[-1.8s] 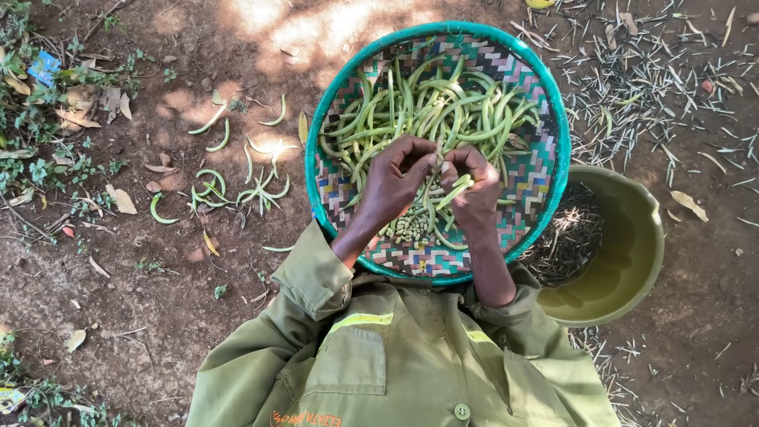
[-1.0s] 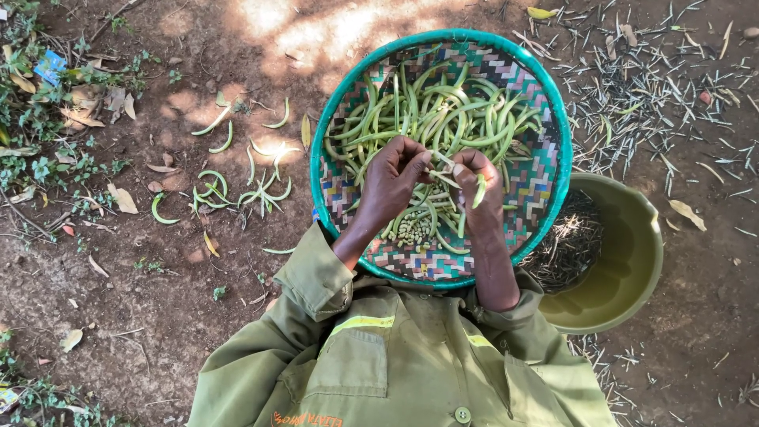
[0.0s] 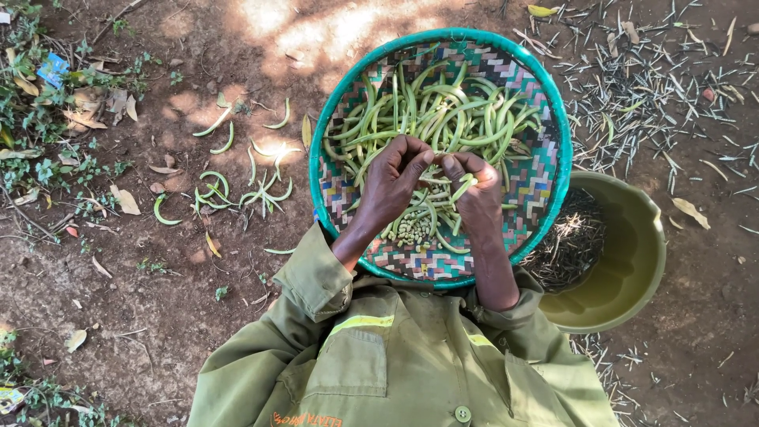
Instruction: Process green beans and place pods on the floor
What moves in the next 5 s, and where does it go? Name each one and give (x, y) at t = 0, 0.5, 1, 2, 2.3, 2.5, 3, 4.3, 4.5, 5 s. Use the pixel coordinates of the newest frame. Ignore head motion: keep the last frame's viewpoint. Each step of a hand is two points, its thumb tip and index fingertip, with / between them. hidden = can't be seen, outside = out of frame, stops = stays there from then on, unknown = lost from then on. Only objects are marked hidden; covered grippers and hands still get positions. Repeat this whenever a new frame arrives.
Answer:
pale green bean pod: (438, 159) (441, 160) (439, 156) (427, 163) (432, 164) (434, 165) (437, 164) (433, 159) (431, 156) (425, 148)
curved green bean pod: (465, 186) (464, 187) (474, 185) (449, 188) (453, 185) (461, 186) (468, 181) stops
left hand: (429, 153)/(430, 157) (436, 153)/(437, 156) (431, 159)/(425, 140) (422, 150)/(422, 159) (430, 156)/(424, 163) (424, 156)/(423, 166) (432, 159)/(430, 163) (429, 169)/(424, 155) (426, 168)/(422, 159) (411, 158)/(414, 165)
right hand: (446, 156)/(439, 156) (446, 160)/(441, 162) (461, 151)/(453, 151) (422, 176)/(427, 162) (428, 173)/(434, 164) (433, 171)/(433, 166) (444, 155)/(443, 153) (445, 163)/(445, 153) stops

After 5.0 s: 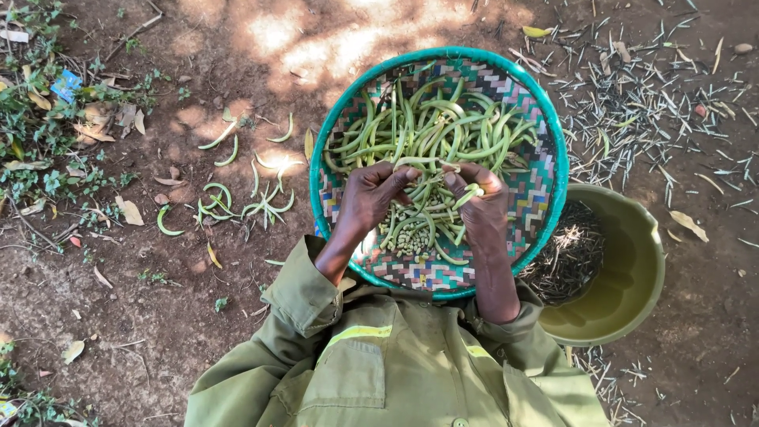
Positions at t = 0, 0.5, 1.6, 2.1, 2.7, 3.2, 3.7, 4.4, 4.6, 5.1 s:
pale green bean pod: (425, 163) (422, 180) (422, 167) (372, 216) (254, 168) stops
long green bean pod: hidden hidden hidden (428, 216) (437, 192) (417, 182) (430, 190) (430, 185) (430, 184) (429, 196)
curved green bean pod: (468, 193) (468, 196) (461, 193) (436, 203) (447, 198) (479, 189) (470, 208) (459, 213) (456, 213) (470, 207)
left hand: (411, 171)/(414, 178) (406, 180)/(412, 163) (399, 167)/(414, 162) (367, 171)/(381, 173) (443, 201)/(454, 170) (416, 174)/(423, 165) (423, 168)/(434, 158) (422, 166)/(425, 157) (423, 165)/(426, 157) (426, 167)/(433, 158)
right hand: (442, 175)/(446, 165) (444, 178)/(447, 170) (444, 175)/(440, 168) (409, 205)/(421, 184) (430, 192)/(419, 177) (455, 179)/(428, 165) (429, 186)/(417, 184) (426, 188)/(419, 183) (426, 187)/(420, 182) (428, 188)/(422, 197)

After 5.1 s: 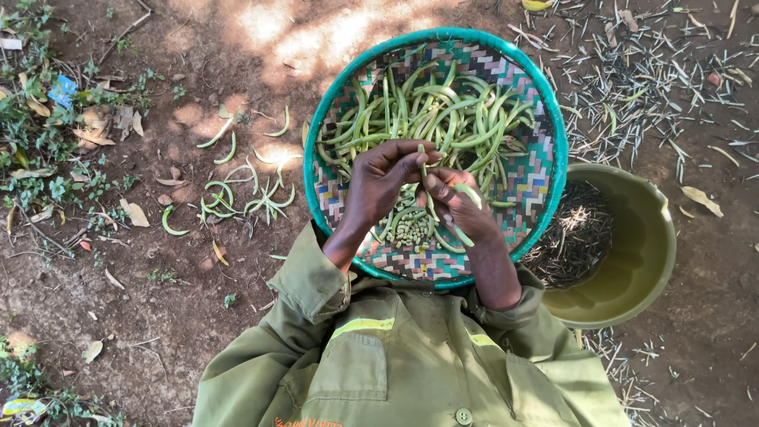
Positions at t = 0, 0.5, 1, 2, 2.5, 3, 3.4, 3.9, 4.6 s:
long green bean pod: (426, 184) (427, 172) (425, 174) (418, 168) (419, 163) (434, 178) (424, 165) (424, 165) (415, 165)
curved green bean pod: (468, 193) (466, 196) (459, 201) (444, 206) (443, 200) (458, 189) (447, 190) (440, 189) (439, 191)
left hand: (420, 155)/(428, 145) (424, 159)/(429, 148) (416, 154)/(418, 147) (414, 141)/(408, 136) (415, 149)/(413, 137) (426, 162)/(428, 151) (432, 170)/(424, 155) (412, 165)/(420, 159) (401, 161)/(395, 157)
right hand: (424, 176)/(419, 185) (425, 175)/(418, 182) (418, 178)/(410, 175) (409, 183)/(407, 177) (409, 179)/(407, 173) (431, 160)/(423, 165) (432, 162)/(430, 168) (422, 165)/(430, 165) (418, 173)/(424, 163)

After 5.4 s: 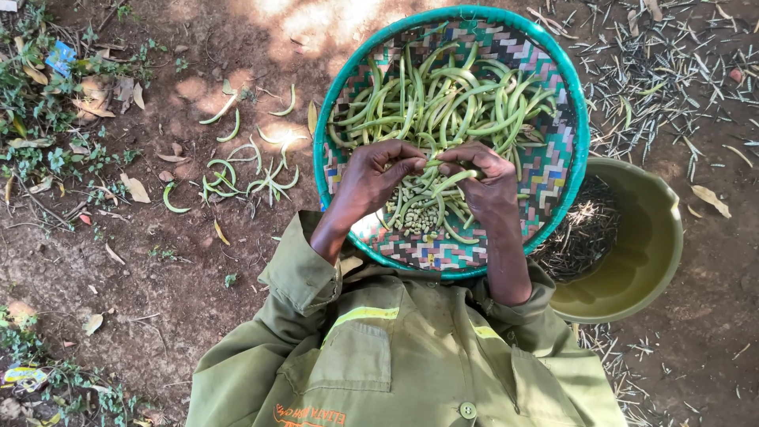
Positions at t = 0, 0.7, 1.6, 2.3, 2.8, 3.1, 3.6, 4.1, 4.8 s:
long green bean pod: (433, 160) (442, 148) (450, 149) (446, 145) (450, 152) (447, 155) stops
curved green bean pod: (455, 179) (472, 177) (453, 185) (461, 177) (466, 172) (460, 169) (474, 165) (458, 171) (484, 164)
left hand: (425, 162)/(430, 162) (421, 154)/(429, 149) (437, 158)/(439, 150) stops
right hand: (434, 164)/(439, 158) (451, 153)/(440, 158) (430, 162)/(432, 171) (444, 152)/(439, 149) (455, 150)/(452, 145) (445, 154)/(450, 146) (467, 140)/(468, 135) (440, 161)/(450, 150) (465, 138)/(463, 143)

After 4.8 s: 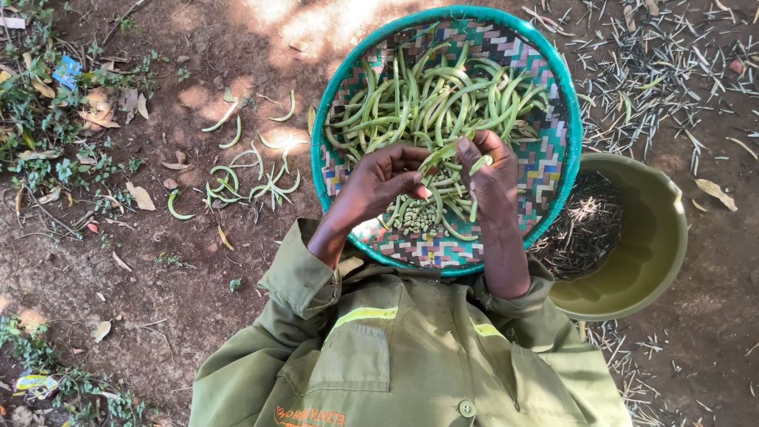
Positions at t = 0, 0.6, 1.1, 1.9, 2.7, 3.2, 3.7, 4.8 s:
long green bean pod: (438, 155) (443, 155) (369, 128) (222, 125) stops
curved green bean pod: (480, 164) (478, 165) (467, 152) (433, 141) (439, 169) (438, 149) (443, 183) (445, 165)
left hand: (420, 174)/(431, 151) (416, 166)/(425, 150) (333, 139)/(341, 133) (410, 138)/(410, 129) (430, 132)/(432, 120) (429, 130)/(435, 105) (433, 137)/(439, 125) (439, 137)/(437, 125)
right hand: (461, 139)/(460, 144) (459, 144)/(459, 142) (454, 146)/(459, 129) (437, 155)/(430, 140) (436, 155)/(421, 150) (439, 153)/(424, 145) (438, 152)/(429, 149) (439, 143)/(433, 140)

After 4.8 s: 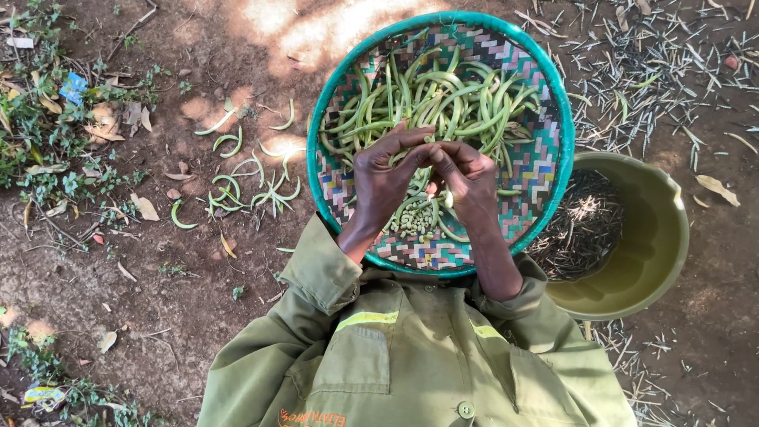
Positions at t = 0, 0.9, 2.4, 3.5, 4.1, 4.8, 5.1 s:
curved green bean pod: (440, 172) (435, 194) (419, 153) (450, 154) (455, 151) (456, 145) (451, 143)
left hand: (433, 145)/(431, 133) (429, 150)/(435, 140) (414, 155)/(417, 149) (415, 152)/(414, 161) (429, 150)/(423, 156) (427, 158)/(429, 164) (425, 152)/(431, 143)
right hand: (434, 150)/(428, 147) (434, 151)/(436, 150) (429, 153)/(426, 146) (435, 152)/(437, 133) (447, 150)/(438, 140) (456, 141)/(453, 128) (451, 144)/(444, 131)

